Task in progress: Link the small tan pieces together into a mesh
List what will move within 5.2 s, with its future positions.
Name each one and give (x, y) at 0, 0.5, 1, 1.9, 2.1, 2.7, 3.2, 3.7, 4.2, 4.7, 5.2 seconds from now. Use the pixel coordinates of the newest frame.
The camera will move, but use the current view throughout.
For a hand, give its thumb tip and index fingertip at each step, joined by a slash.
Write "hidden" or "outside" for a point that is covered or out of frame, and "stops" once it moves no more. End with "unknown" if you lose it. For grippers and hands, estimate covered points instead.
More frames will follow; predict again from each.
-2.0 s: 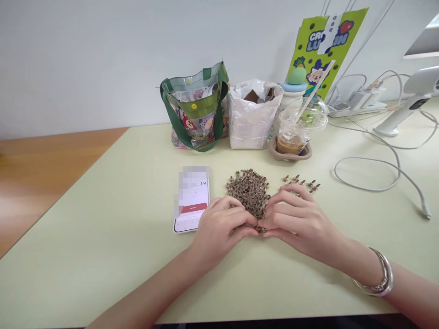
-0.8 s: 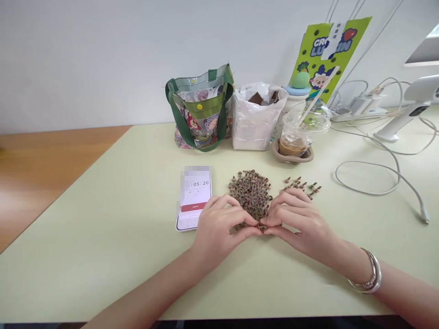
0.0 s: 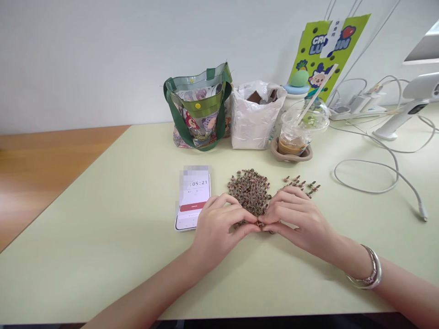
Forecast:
small tan piece: (261, 225) (263, 222) (285, 204) hidden hidden hidden hidden hidden hidden hidden hidden
small tan piece: hidden hidden hidden (270, 197) (271, 195) (259, 217) (258, 219) (258, 220) (257, 218) stops
left hand: (260, 227)/(256, 226) (259, 224)/(257, 223) (257, 224)/(260, 227) (257, 224)/(260, 228) (253, 218)/(256, 221) (255, 219)/(255, 219) (254, 217)/(252, 219) (252, 217)/(251, 222) (252, 216)/(250, 221) (251, 215)/(249, 218) (250, 215)/(249, 216)
right hand: (263, 224)/(267, 225) (265, 224)/(264, 220) (287, 201)/(290, 202) (273, 198)/(274, 198) (274, 198)/(272, 195) (266, 217)/(257, 213) (260, 221)/(261, 221) (263, 221)/(262, 223) (260, 222)/(263, 221) (264, 217)/(262, 218) (263, 218)/(262, 220)

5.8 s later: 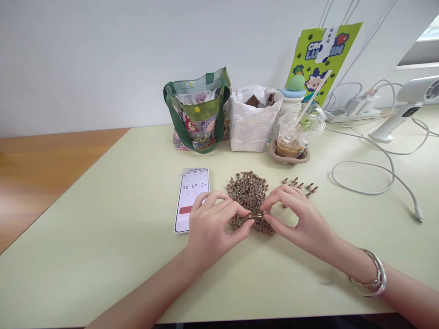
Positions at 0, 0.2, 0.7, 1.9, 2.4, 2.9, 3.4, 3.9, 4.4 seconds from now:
small tan piece: (256, 216) (255, 215) (256, 219) (257, 218) (298, 181) hidden hidden hidden hidden
small tan piece: hidden hidden hidden hidden hidden hidden hidden (268, 190) (257, 219)
left hand: (248, 216)/(246, 218) (247, 216)/(244, 219) (251, 216)/(249, 219) (251, 218)/(248, 221) (247, 215)/(250, 220) (245, 216)/(251, 223) (247, 217)/(255, 221) (246, 216)/(254, 220) (256, 222)/(252, 218)
right hand: (268, 215)/(265, 215) (267, 215)/(266, 213) (261, 219)/(262, 222) (264, 217)/(264, 220) (302, 182)/(306, 185) (309, 185)/(309, 190) (278, 187)/(274, 184) (274, 190)/(274, 191) (262, 217)/(263, 219)

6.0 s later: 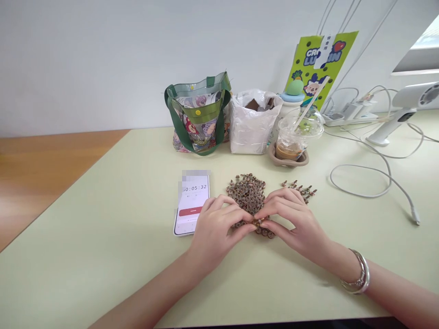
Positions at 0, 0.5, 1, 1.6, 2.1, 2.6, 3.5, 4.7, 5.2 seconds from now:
small tan piece: (257, 222) (257, 217) (256, 224) (257, 224) (257, 221) (270, 215) hidden hidden hidden
small tan piece: hidden hidden hidden hidden hidden hidden (275, 224) (258, 224) (256, 222)
right hand: (262, 221)/(258, 221) (266, 215)/(263, 210) (260, 226)/(258, 223) (259, 224)/(260, 224) (260, 224)/(259, 220) (274, 214)/(275, 216) (275, 223)/(279, 224) (260, 228)/(262, 226) (260, 222)/(261, 223)

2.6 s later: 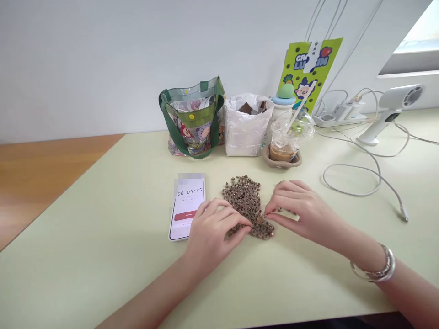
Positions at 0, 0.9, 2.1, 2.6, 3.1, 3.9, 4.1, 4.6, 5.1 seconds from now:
small tan piece: hidden (270, 226) (253, 227) (251, 224) stops
right hand: (268, 216)/(269, 218) (270, 225)/(274, 225) (255, 231)/(257, 228) (255, 224)/(256, 225) (258, 220)/(255, 222) (255, 224)/(256, 224) (255, 224)/(255, 224) (256, 225)/(256, 224) (257, 221)/(256, 221)

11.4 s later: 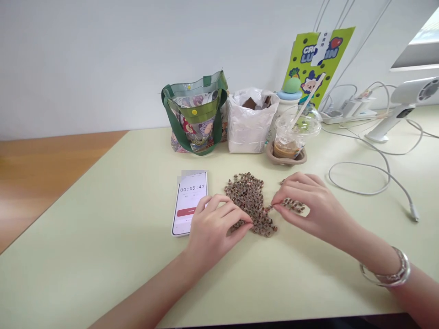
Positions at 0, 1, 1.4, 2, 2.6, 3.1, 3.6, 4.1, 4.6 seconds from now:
small tan piece: hidden (274, 228) (276, 227) (258, 226) (257, 225) (257, 225) (257, 227) (255, 222) (255, 224)
left hand: (249, 220)/(248, 223) (250, 221)/(249, 227) (251, 222)/(248, 227) (255, 226)/(251, 224) (254, 224)/(249, 224) (257, 227)/(252, 222) (257, 226)/(252, 225) (252, 223)/(248, 223) (253, 223)/(246, 227)
right hand: (279, 205)/(276, 208) (279, 219)/(285, 220) (278, 226)/(283, 229) (259, 230)/(264, 225) (259, 228)/(260, 225) (263, 226)/(258, 225) (259, 229)/(258, 230) (259, 229)/(258, 222) (258, 229)/(260, 226)

